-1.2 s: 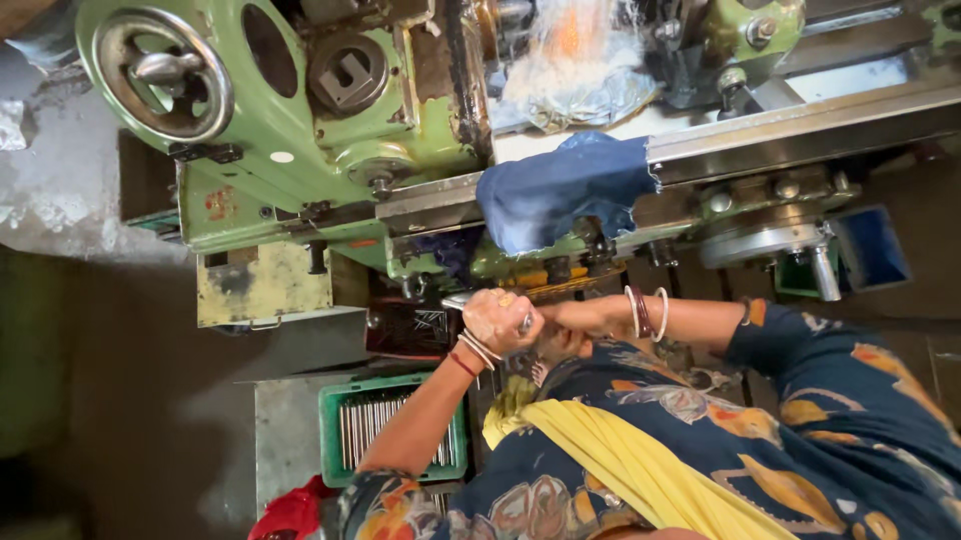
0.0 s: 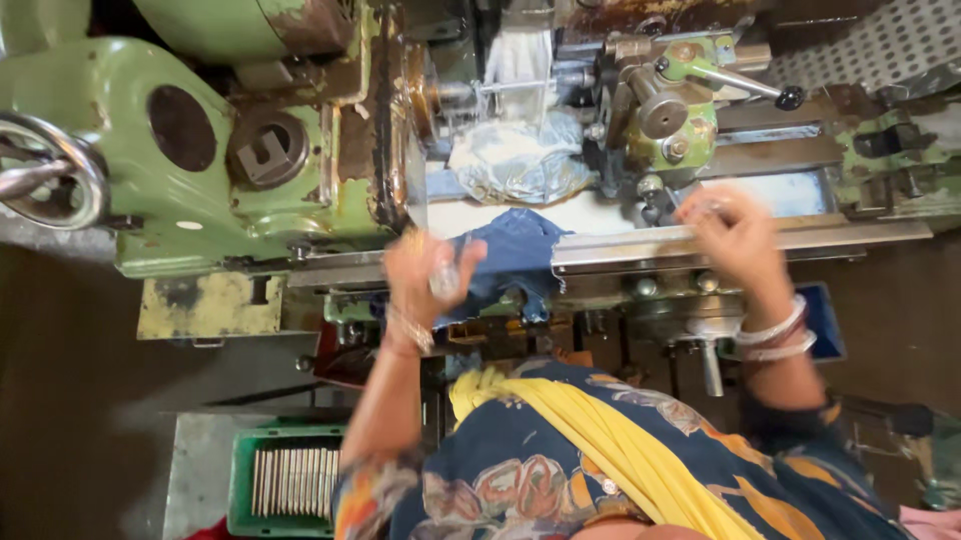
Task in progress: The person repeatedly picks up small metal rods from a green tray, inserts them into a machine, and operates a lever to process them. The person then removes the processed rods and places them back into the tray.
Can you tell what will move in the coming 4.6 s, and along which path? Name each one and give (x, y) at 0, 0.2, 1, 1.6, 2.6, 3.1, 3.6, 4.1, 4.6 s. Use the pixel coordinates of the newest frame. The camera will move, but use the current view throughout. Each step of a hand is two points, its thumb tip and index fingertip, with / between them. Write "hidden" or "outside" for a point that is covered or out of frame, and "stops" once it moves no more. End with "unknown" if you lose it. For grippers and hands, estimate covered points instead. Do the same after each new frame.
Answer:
steel lever with black knob: (731, 81) (731, 81) (731, 80) (731, 83) (729, 84) (701, 89) (737, 86) (747, 74) (738, 80)
small metal rod: (443, 278) (505, 122) (549, 107) (544, 105) (516, 124) (503, 133) (527, 103) (517, 90) (530, 81)
small metal rod: (515, 84) (515, 84) (515, 84) (541, 72) (552, 74) (538, 96) (537, 104) (517, 98) (524, 92)
left hand: (481, 239)/(457, 255) (496, 45)/(508, 88) (506, 55)/(518, 65) (500, 59)/(505, 71) (493, 62)/(510, 70) (476, 65)/(483, 73) (489, 68)/(497, 76) (477, 57)/(492, 55) (479, 49)/(494, 51)
right hand: (698, 209)/(693, 206) (825, 75)/(816, 68) (779, 90)/(779, 88) (779, 88)/(780, 88) (774, 83)/(764, 78) (740, 88)/(742, 89) (775, 89)/(762, 80) (783, 79)/(779, 75) (773, 92)/(776, 87)

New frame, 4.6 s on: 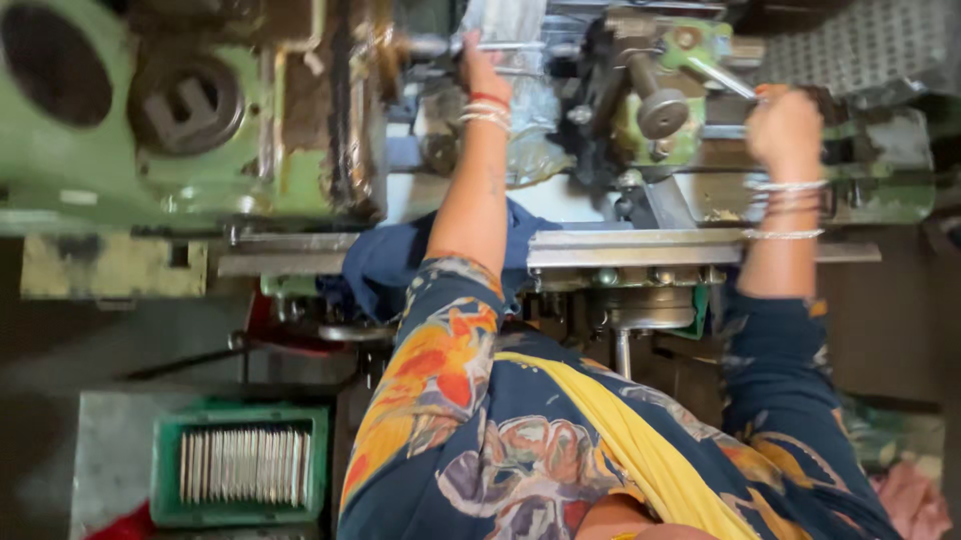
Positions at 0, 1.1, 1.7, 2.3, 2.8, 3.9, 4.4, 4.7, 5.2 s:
small metal rod: (515, 72) hidden (171, 352) (357, 350) (339, 360) (293, 469) hidden hidden hidden
steel feed handwheel with crank handle: (646, 310) (646, 310) (641, 321) (623, 321) stops
left hand: (457, 0)/(473, 3) (557, 93)/(551, 92) (161, 338)/(158, 337) (368, 348)/(350, 334) (354, 360)/(328, 345) (299, 467)/(284, 465) outside (295, 539)/(300, 535) outside/(296, 524)
right hand: (757, 97)/(759, 91) (831, 246)/(813, 243) (571, 341)/(570, 332) (372, 330)/(378, 340) (374, 345)/(369, 353) (430, 307)/(437, 316) (450, 297)/(455, 305) (442, 294)/(449, 301) (442, 295)/(447, 305)

